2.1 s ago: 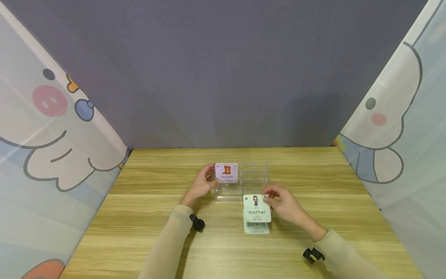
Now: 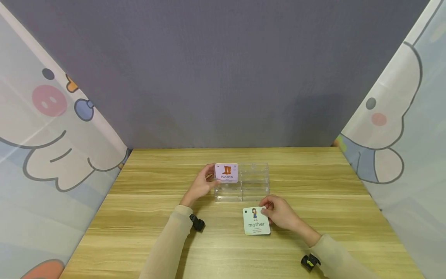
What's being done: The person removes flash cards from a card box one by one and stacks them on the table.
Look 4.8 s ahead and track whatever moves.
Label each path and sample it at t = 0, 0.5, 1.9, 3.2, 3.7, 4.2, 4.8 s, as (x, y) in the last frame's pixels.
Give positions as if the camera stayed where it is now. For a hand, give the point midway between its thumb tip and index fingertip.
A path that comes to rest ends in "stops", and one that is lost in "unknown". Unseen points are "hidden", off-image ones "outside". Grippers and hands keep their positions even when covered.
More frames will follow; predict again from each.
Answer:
right hand: (262, 214) (262, 214) (264, 216) (262, 205) (259, 200) (257, 193) (249, 188)

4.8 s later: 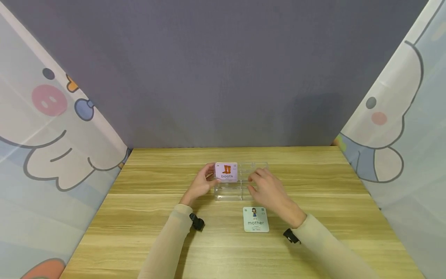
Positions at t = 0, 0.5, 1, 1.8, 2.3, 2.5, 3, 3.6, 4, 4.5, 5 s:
right hand: (249, 187) (244, 181) (241, 175) (238, 168) (236, 167) stops

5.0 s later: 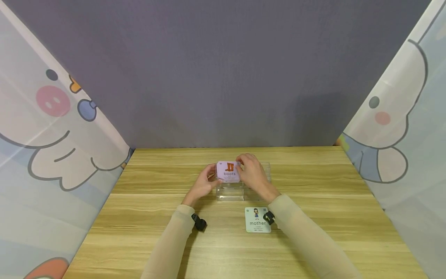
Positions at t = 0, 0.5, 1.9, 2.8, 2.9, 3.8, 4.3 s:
purple boots flash card: (229, 171) (230, 171) (234, 170) (239, 171) (240, 172) (243, 179) (246, 182)
right hand: (236, 166) (237, 164) (242, 163) (248, 164) (248, 165) (251, 171) (255, 176)

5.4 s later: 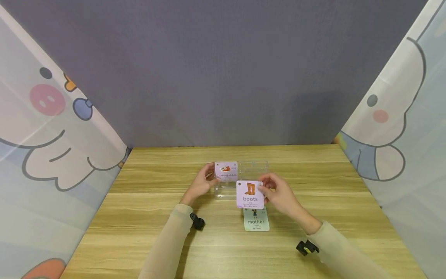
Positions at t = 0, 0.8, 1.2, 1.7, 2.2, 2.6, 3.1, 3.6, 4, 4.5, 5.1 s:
purple boots flash card: (250, 195) (252, 201) (253, 206) (255, 210) (255, 213) (255, 216) stops
right hand: (259, 189) (260, 197) (260, 201) (262, 204) (262, 208) (263, 210) (263, 211) (263, 212) (265, 214) (264, 205) (262, 195)

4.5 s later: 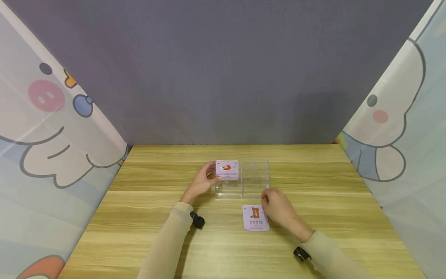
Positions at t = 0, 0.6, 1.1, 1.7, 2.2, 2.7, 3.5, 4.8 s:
right hand: (264, 204) (263, 194) (258, 187) (255, 178) (251, 173) (247, 169) (240, 165) (234, 166)

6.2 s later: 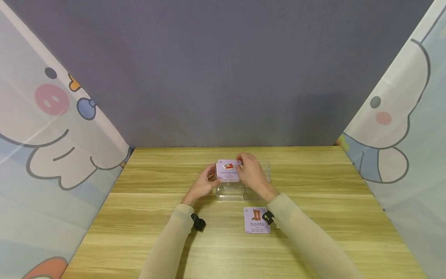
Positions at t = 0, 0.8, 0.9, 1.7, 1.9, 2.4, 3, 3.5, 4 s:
purple running shoes flash card: (229, 170) (230, 168) (231, 168) (234, 169) (235, 169) (236, 170) (238, 172) (240, 175) (243, 179)
right hand: (236, 165) (237, 162) (238, 161) (240, 162) (241, 162) (243, 163) (246, 165) (248, 169) (252, 171)

